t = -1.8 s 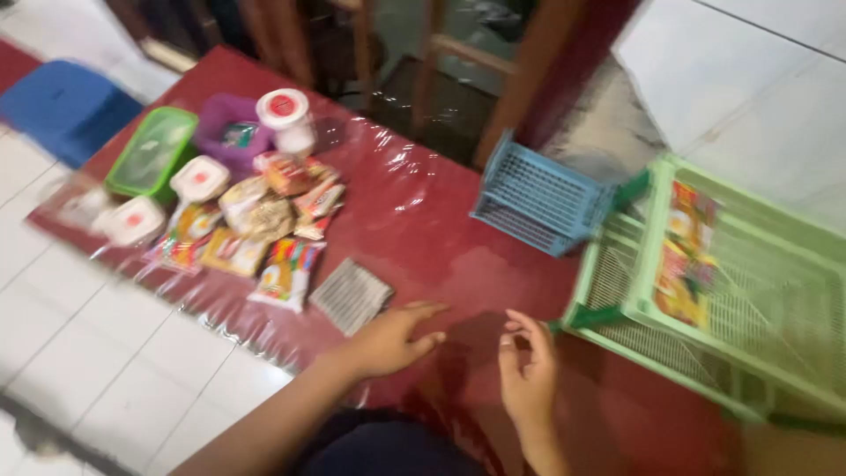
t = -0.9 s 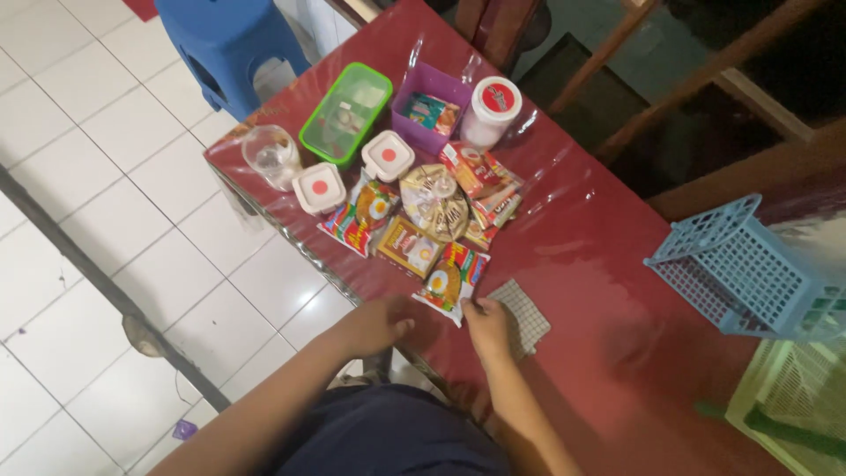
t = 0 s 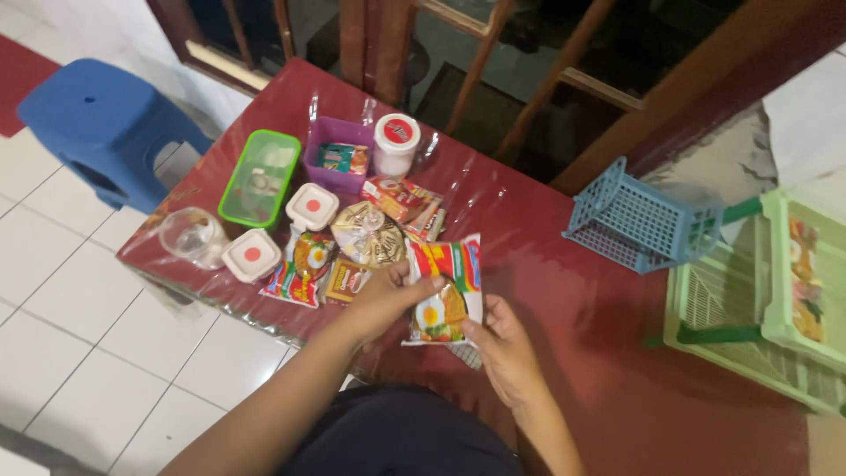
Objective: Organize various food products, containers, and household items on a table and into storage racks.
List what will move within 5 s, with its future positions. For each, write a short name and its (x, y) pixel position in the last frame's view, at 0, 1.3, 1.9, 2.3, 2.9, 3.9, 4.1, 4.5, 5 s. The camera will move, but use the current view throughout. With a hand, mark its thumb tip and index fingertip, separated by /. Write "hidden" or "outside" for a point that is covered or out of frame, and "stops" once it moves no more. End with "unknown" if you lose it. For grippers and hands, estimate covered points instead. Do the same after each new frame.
Indomie instant noodle packet: (444, 291) (426, 250) (429, 242) (432, 244) (433, 239) (510, 283) (575, 301) (781, 379) outside
left hand: (438, 282)/(446, 273) (413, 243)/(414, 241) (406, 226)/(415, 219) (409, 228)/(418, 223) (412, 227)/(420, 222) (479, 266)/(483, 257) (541, 285)/(542, 278) (738, 368)/(729, 349) (837, 311)/(830, 299)
right hand: (466, 321)/(467, 300) (473, 289)/(464, 298) (496, 293)/(473, 296) (465, 296)/(457, 305) (436, 313)/(423, 318) (543, 327)/(542, 329) (598, 348)/(589, 346) (718, 390)/(704, 365) outside

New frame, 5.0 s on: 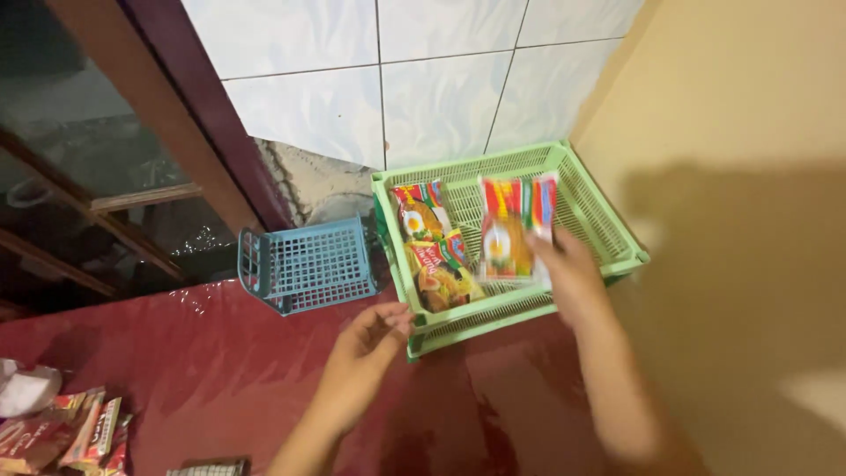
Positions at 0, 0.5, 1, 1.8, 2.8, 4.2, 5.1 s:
Indomie instant noodle packet: (516, 227) (475, 213) (462, 214) (452, 226) stops
left hand: (402, 330)/(407, 311) (401, 311)/(407, 303) (411, 306)/(417, 296) (308, 420)/(356, 395) outside outside outside
right hand: (532, 238)/(526, 226) (484, 204)/(481, 213) (472, 209)/(486, 200) (287, 475)/(268, 456) outside outside outside

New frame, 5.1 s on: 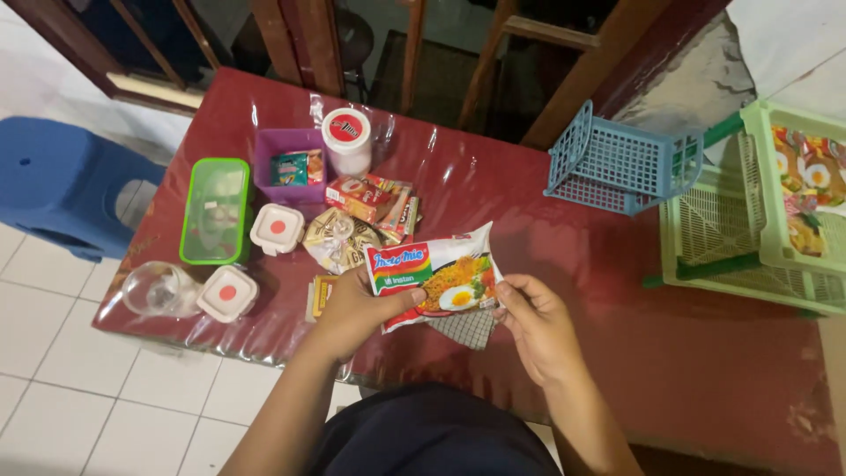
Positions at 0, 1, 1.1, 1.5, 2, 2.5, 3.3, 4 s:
Indomie instant noodle packet: (434, 278) (431, 276) (438, 282) (447, 275) (449, 291) (443, 289) (547, 284) outside
left hand: (418, 295)/(417, 277) (366, 249)/(392, 280) (371, 249)/(401, 274) (361, 244)/(387, 273) (389, 252)/(388, 274) (386, 249)/(380, 263) (540, 276)/(520, 248) (807, 206)/(796, 216)
right hand: (507, 288)/(498, 285) (506, 270)/(502, 265) (503, 272)/(496, 268) (515, 265)/(513, 260) (516, 264)/(507, 265) (511, 261)/(509, 260) (626, 275)/(608, 273) outside

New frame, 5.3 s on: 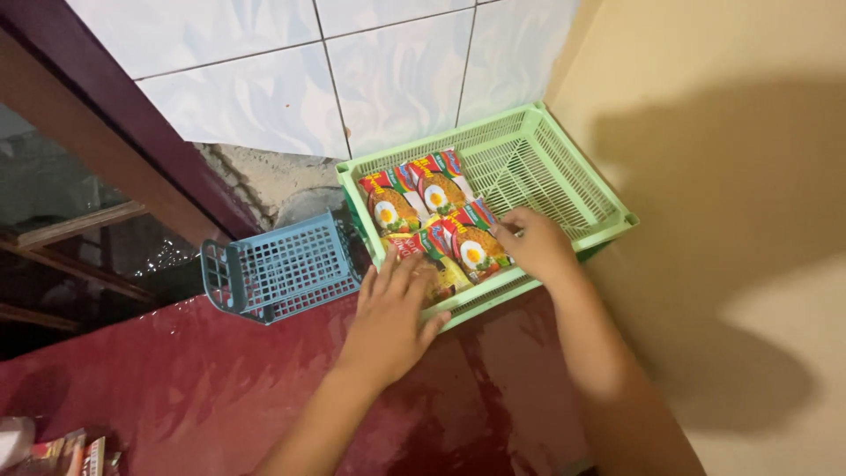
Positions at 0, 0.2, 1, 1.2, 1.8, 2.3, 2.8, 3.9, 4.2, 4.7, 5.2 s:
Indomie instant noodle packet: (475, 242) (475, 243) (468, 245) (489, 261) stops
small yellow box: outside outside outside outside outside outside outside outside outside (305, 444) (317, 329)
left hand: (446, 314)/(429, 271) (449, 318)/(424, 264) (445, 327)/(425, 267) (425, 346)/(406, 281) outside outside outside outside outside outside/(223, 470) (192, 471)/(213, 460)
right hand: (491, 234)/(504, 229) (495, 232)/(498, 228) (482, 235)/(484, 220) (483, 294)/(481, 276) outside/(364, 456) outside outside outside outside (328, 465)/(345, 437) (320, 348)/(344, 329)

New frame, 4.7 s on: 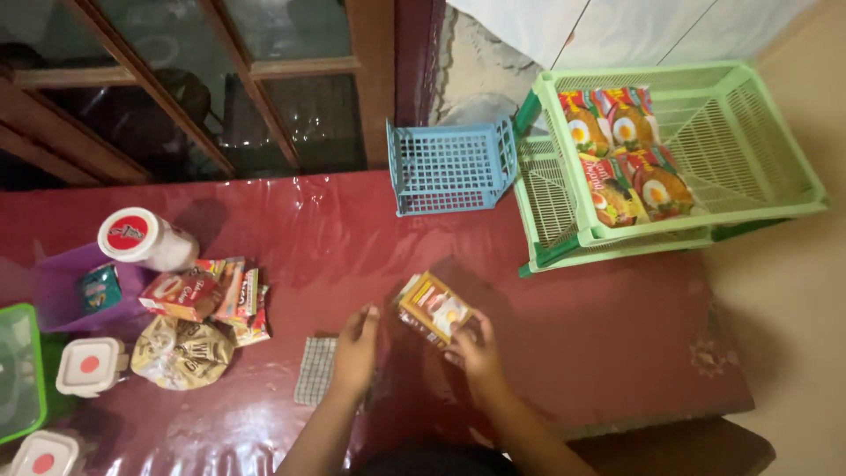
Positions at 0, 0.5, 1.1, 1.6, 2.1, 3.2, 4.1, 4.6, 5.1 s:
small yellow box: (434, 308) (450, 218) (427, 188) (424, 201) stops
folded checkered cloth: (321, 370) (321, 370) (321, 370) (321, 370) (351, 369) (228, 431) (212, 429) stops
cream printed plastic bag: (182, 352) (182, 352) (182, 352) (182, 352) (182, 352) (182, 352) (185, 363) (214, 394) (387, 304)
left hand: (373, 314)/(370, 306) (357, 296)/(363, 297) (350, 283)/(356, 287) (344, 307)/(358, 309) (338, 383)/(298, 375) (185, 469)/(171, 450) outside/(119, 469) (194, 407)/(217, 383) (366, 298)/(370, 287)
right hand: (456, 327)/(465, 313) (457, 233)/(472, 225) (427, 200)/(444, 199) (442, 259)/(444, 254) (416, 353)/(412, 355) (256, 440)/(258, 437) (171, 358)/(179, 347) (225, 382)/(224, 379) (410, 324)/(410, 300)

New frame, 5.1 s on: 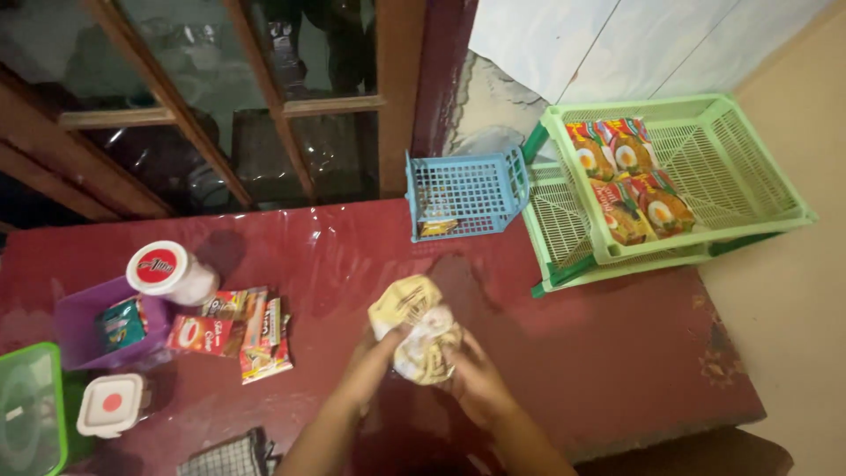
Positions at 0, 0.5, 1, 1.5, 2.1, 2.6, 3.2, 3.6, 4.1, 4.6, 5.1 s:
cream printed plastic bag: (415, 329) (435, 177) (442, 186) stops
red tea box: (204, 336) (204, 336) (204, 336) (204, 336) (204, 336) (211, 329) (377, 309) (479, 226) (471, 226) (475, 223) (466, 220)
left hand: (399, 324)/(397, 313) (376, 295)/(382, 292) (353, 316)/(359, 311) (325, 376)/(331, 370) (286, 376)/(294, 374) (233, 334)/(242, 336) (372, 343)/(369, 332) (400, 326)/(401, 318) (396, 323)/(396, 316) (382, 334)/(383, 326) (362, 341)/(366, 333)
right hand: (442, 349)/(437, 325) (453, 192)/(456, 179) (453, 221)/(477, 205) (399, 340)/(394, 325) (367, 365)/(359, 353) (367, 370)/(359, 361) (400, 332)/(400, 328) (495, 250)/(493, 247) (483, 230)/(480, 226) (475, 232)/(488, 230) (467, 243)/(472, 233)

